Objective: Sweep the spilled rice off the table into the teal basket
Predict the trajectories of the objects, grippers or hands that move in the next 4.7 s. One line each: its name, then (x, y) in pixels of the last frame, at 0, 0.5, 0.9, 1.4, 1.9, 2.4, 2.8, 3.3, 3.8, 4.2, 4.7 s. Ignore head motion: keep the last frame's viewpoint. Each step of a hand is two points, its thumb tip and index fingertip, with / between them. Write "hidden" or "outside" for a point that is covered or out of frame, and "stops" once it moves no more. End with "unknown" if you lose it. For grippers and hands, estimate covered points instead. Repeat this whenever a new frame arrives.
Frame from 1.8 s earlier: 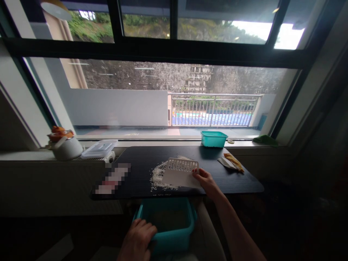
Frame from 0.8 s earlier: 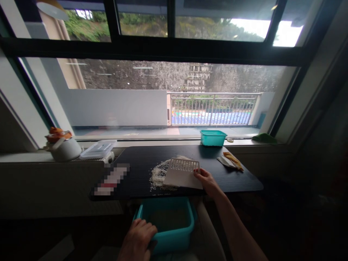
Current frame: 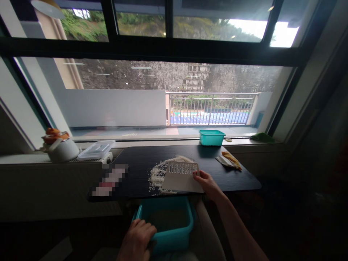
white slotted plastic scraper: (182, 177) (180, 178) (180, 177) (179, 179) (180, 178) (180, 178) (180, 178) (177, 177) (173, 180) (173, 180) (176, 181)
pile of white rice: (165, 173) (165, 172) (164, 172) (164, 172) (164, 172) (164, 172) (164, 172) (165, 170) (170, 165) stops
right hand: (193, 175)/(192, 174) (192, 177)/(191, 176) (191, 177)/(191, 176) (190, 177)/(190, 176) (190, 177)/(190, 176) (191, 177)/(191, 176) (191, 177)/(191, 176) (189, 176)/(188, 175) (185, 179)/(185, 178) (185, 180)/(184, 179) (189, 180)/(188, 179)

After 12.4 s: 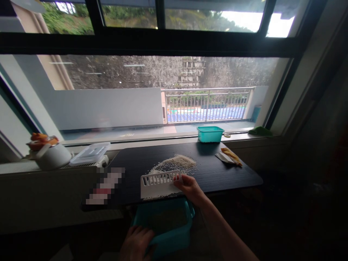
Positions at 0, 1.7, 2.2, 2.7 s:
white slotted plastic scraper: (161, 185) (166, 185) (168, 184) (162, 186)
right hand: (175, 183)/(173, 182) (181, 184)/(178, 183) (183, 183)/(180, 182) (176, 184)/(174, 184)

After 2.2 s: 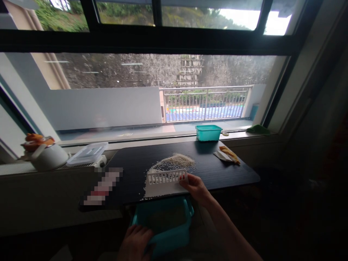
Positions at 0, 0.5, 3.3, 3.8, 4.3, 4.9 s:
white slotted plastic scraper: (166, 183) (160, 185) (164, 184) (159, 183) (160, 183) (162, 184)
right hand: (181, 182)/(178, 181) (174, 183)/(172, 183) (178, 182)/(176, 181) (172, 181)/(171, 181) (173, 180)/(171, 180) (177, 182)/(175, 182)

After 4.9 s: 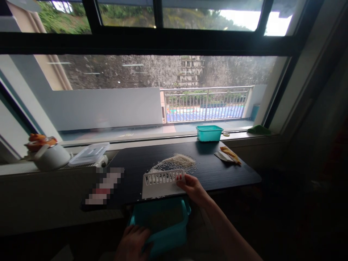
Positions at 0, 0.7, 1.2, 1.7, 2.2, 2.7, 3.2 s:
white slotted plastic scraper: (164, 184) (158, 182) (154, 184) (160, 184) (168, 182) (185, 170) (184, 181)
teal plastic basket: (159, 225) (154, 224) (154, 225) (156, 225) (163, 225) (171, 224) (170, 225)
pile of white rice: (175, 164) (174, 164) (174, 164) (174, 164) (173, 164) (165, 173) (169, 168)
left hand: (149, 242)/(151, 245) (143, 242)/(147, 243) (144, 240)/(146, 243) (146, 242)/(148, 245) (150, 243)/(153, 245) (157, 245)/(160, 246) (156, 244)/(159, 246)
right hand: (178, 182)/(176, 182) (171, 180)/(171, 179) (168, 182)/(167, 182) (173, 182)/(172, 182) (182, 181)/(180, 180) (198, 170)/(195, 167) (197, 179)/(195, 177)

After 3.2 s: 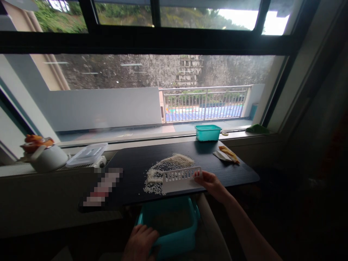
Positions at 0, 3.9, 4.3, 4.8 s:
white slotted plastic scraper: (182, 181) (149, 187) stops
teal plastic basket: (169, 225) (152, 225) stops
left hand: (155, 244)/(157, 247) (139, 245)/(141, 248) stops
right hand: (195, 179)/(193, 177) (164, 185)/(162, 186) stops

